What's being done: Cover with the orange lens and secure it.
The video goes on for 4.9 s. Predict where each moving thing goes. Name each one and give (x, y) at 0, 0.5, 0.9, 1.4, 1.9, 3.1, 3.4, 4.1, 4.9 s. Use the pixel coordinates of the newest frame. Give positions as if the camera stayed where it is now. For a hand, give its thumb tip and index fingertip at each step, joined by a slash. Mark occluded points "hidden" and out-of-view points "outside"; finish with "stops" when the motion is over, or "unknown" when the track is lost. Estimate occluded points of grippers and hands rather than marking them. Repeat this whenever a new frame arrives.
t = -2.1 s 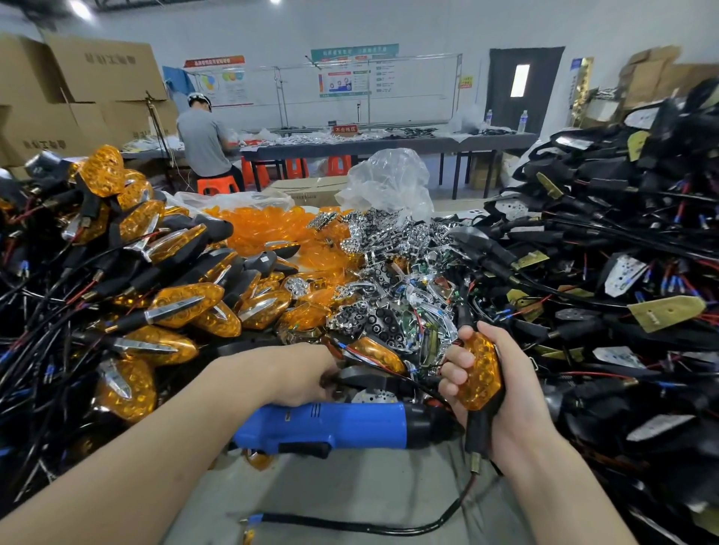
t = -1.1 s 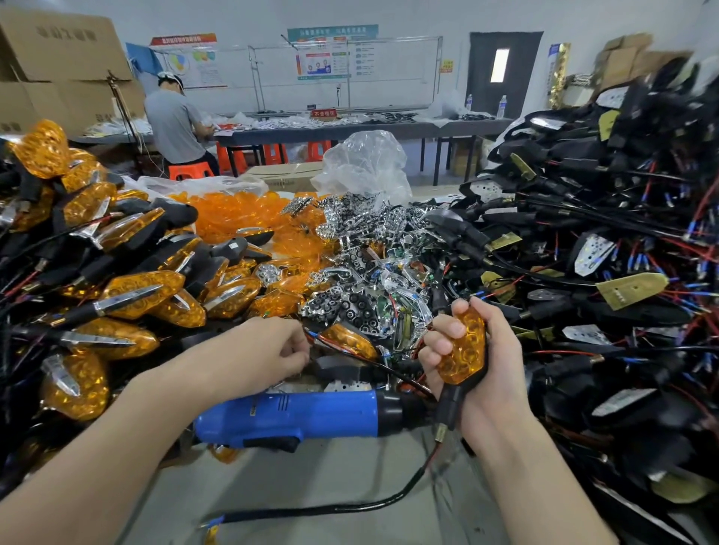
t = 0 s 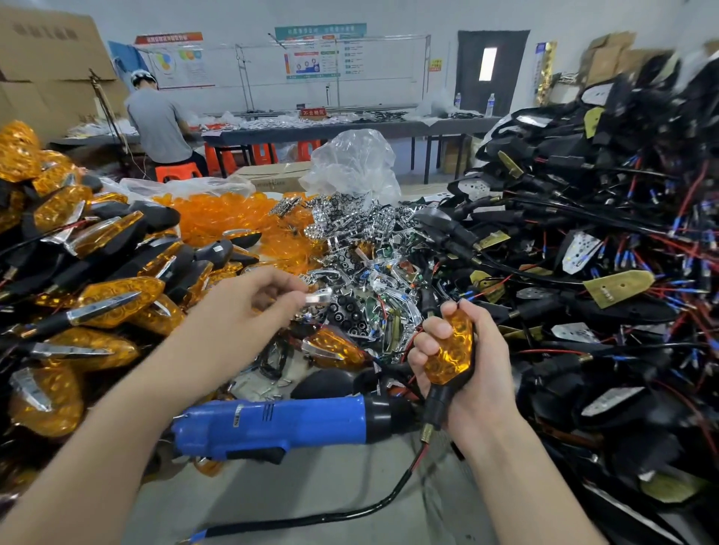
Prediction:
black turn signal with orange lens: (449, 353) (438, 351) (434, 352) (417, 356) (401, 357) (420, 348) (421, 349) (438, 350) (439, 337)
chrome reflective strip: (317, 297) (396, 318) (392, 306) (394, 330) (375, 319) (411, 321) (416, 327) (426, 341) (424, 328)
left hand: (305, 296)/(308, 292) (368, 303)/(385, 310) (380, 309)/(379, 307) (379, 341)/(385, 316) (371, 310)/(378, 295) (407, 330)/(422, 304) (412, 333)/(428, 316) (414, 358)/(421, 348) (456, 383)/(433, 319)
right hand: (452, 297)/(447, 309) (439, 292)/(430, 307) (433, 290)/(430, 316) (409, 291)/(402, 316) (382, 315)/(384, 310) (427, 292)/(407, 316) (424, 288)/(416, 323) (449, 291)/(446, 316) (465, 280)/(449, 301)

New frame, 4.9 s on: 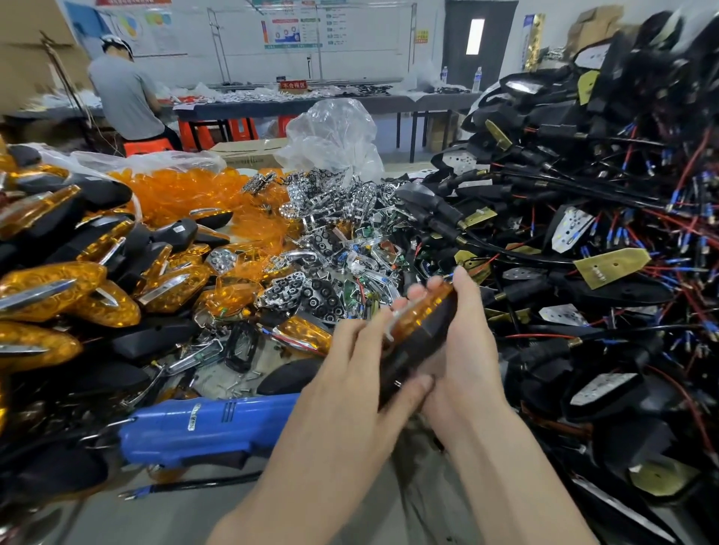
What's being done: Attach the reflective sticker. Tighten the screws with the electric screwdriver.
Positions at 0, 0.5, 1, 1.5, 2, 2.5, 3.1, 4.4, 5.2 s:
black turn signal with orange lens: (419, 326) (413, 321) (390, 321) (412, 328) (406, 330) (407, 327) (409, 326) (369, 363) (389, 362)
blue electric screwdriver: (247, 427) (247, 427) (247, 427) (247, 427) (247, 427) (247, 427) (247, 427) (247, 427) (197, 357)
left hand: (436, 379)/(412, 306) (400, 340)/(405, 354) (252, 368)/(264, 363) (251, 360)/(253, 367) (357, 294)/(359, 309) (391, 292)/(394, 306) (384, 345)/(388, 303) (296, 410)/(300, 475) (228, 309)/(230, 321)
right hand: (448, 261)/(430, 285) (406, 261)/(406, 288) (403, 274)/(377, 277) (425, 267)/(391, 288) (414, 272)/(385, 293) (417, 275)/(369, 287) (428, 272)/(393, 301) (358, 296)/(341, 326) (381, 290)/(354, 320)

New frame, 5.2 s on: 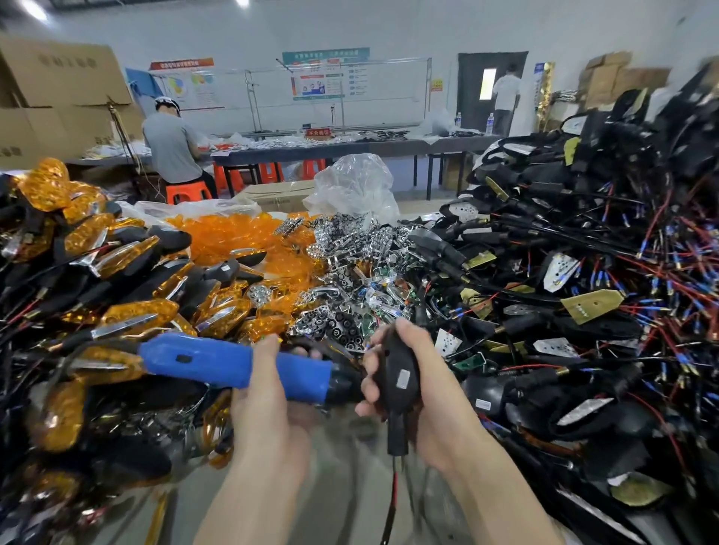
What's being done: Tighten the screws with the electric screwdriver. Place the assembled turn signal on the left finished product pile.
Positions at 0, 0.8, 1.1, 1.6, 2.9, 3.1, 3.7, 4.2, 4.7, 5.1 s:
black turn signal with orange lens: (399, 376) (384, 370) (384, 370) (382, 372) (385, 367) (421, 356) (322, 373) (220, 239) (73, 194) hidden
blue electric screwdriver: (256, 369) (214, 338) (215, 337) (213, 338) (241, 353) (223, 365) (283, 384) (298, 380) stops
left hand: (275, 333)/(275, 343) (235, 306)/(228, 308) (241, 304)/(233, 308) (238, 304)/(232, 310) (236, 317)/(235, 326) (212, 329)/(218, 339) (299, 392)/(297, 377) (188, 285)/(210, 317) (50, 201)/(38, 199) (202, 243)/(194, 228)
right hand: (393, 320)/(373, 343) (382, 326)/(369, 342) (382, 330)/(372, 342) (386, 328)/(374, 349) (383, 335)/(375, 351) (440, 315)/(418, 331) (310, 316)/(327, 353) (298, 192)/(245, 204) (296, 185)/(277, 193) (417, 258)/(408, 241)

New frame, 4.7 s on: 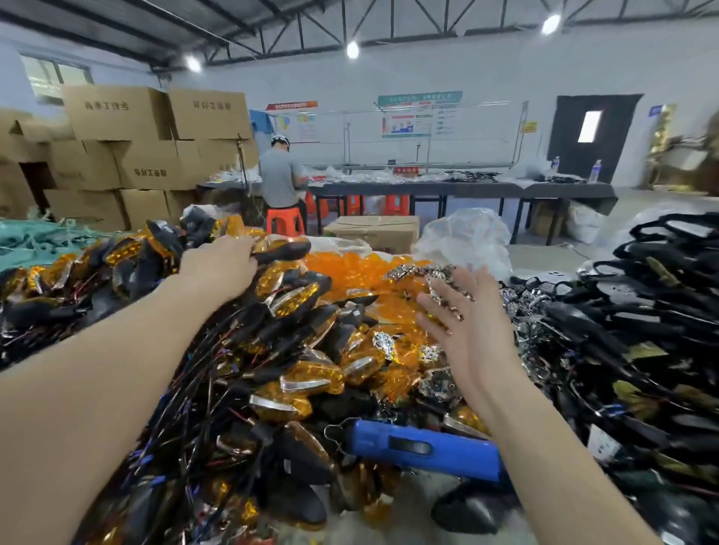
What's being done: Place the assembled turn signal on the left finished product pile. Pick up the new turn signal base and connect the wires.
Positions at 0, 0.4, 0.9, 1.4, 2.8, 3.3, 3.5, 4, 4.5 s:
black turn signal with orange lens: (281, 251) hidden hidden hidden hidden (311, 296) stops
black turn signal base with LED board: hidden hidden hidden hidden (625, 406) (592, 448) (587, 445) (582, 447) (559, 449)
left hand: (255, 250)/(243, 246) (367, 300)/(358, 284) (503, 377)/(483, 373) (505, 347)/(489, 375) (543, 431)/(535, 403) (547, 490)/(527, 455) (537, 485)/(520, 464) (528, 487)/(507, 468) (519, 483)/(495, 460)
right hand: (478, 266)/(449, 267) (591, 352)/(583, 332) (632, 361)/(622, 348) (604, 341)/(620, 324) (625, 369)/(608, 361) (601, 416)/(584, 420) (592, 416)/(574, 413) (591, 419)/(570, 415) (571, 419)/(547, 424)

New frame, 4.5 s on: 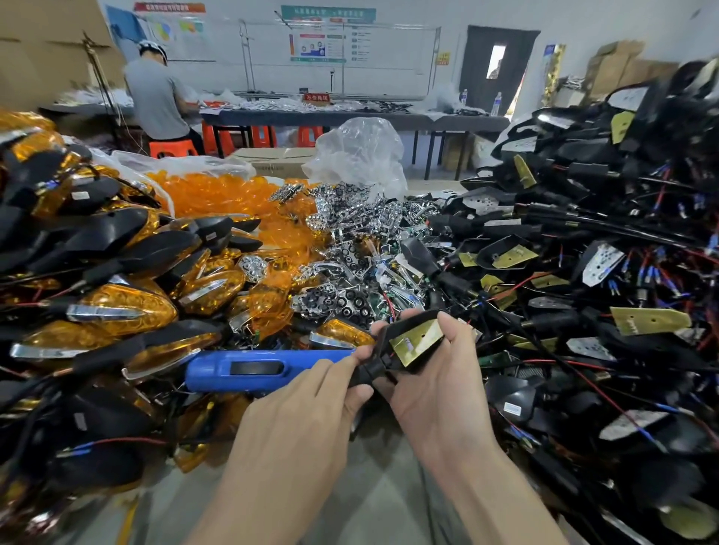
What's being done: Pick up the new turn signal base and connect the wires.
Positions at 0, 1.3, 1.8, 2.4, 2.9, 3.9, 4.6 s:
black turn signal base with LED board: (411, 343) (376, 352) (373, 348) (367, 350) (377, 355) (433, 336) (460, 328)
left hand: (362, 385)/(349, 367) (372, 377)/(358, 346) (347, 358)/(352, 345) (341, 355)/(359, 350) (354, 355)/(354, 343) (365, 385)/(356, 383) (365, 379)/(333, 404)
right hand: (426, 311)/(401, 320) (386, 325)/(357, 326) (392, 327)/(352, 319) (386, 326)/(348, 324) (368, 336)/(346, 333) (432, 312)/(422, 307) (465, 303)/(455, 299)

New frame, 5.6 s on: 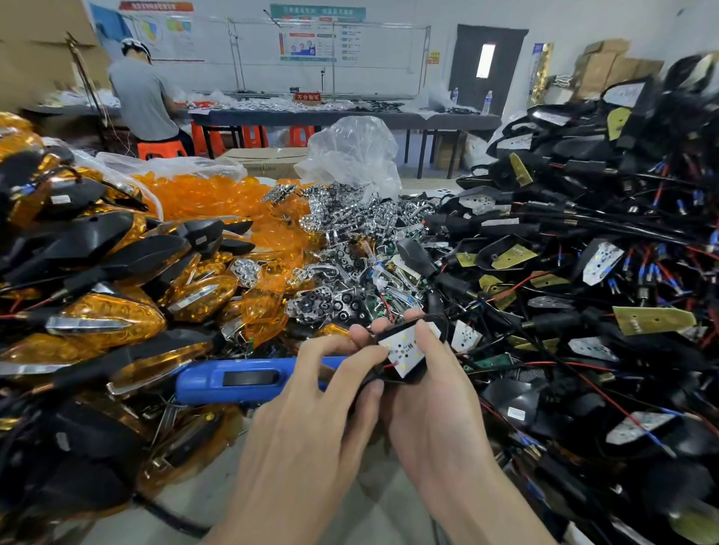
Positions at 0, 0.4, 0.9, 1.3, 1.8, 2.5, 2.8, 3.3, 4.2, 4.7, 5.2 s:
black turn signal base with LED board: (410, 348) (404, 347) (398, 352) (397, 351) (398, 351) (406, 347) (404, 347) (407, 346) (444, 343) (432, 352) (426, 354)
left hand: (383, 385)/(394, 353) (375, 387)/(393, 371) (388, 397)/(399, 345) (383, 393)/(393, 351) (385, 393)/(391, 355) (388, 392)/(406, 349) (391, 396)/(405, 350) (393, 409)/(409, 355) (277, 361)/(299, 351) (206, 458)/(229, 445) (241, 429)/(250, 416)
right hand: (416, 324)/(397, 312) (402, 323)/(392, 315) (402, 330)/(388, 317) (410, 326)/(391, 314) (404, 330)/(393, 315) (419, 318)/(404, 308) (416, 317)/(401, 310) (406, 322)/(393, 324) (445, 317)/(430, 306) (432, 326)/(417, 315) (425, 332)/(409, 320)

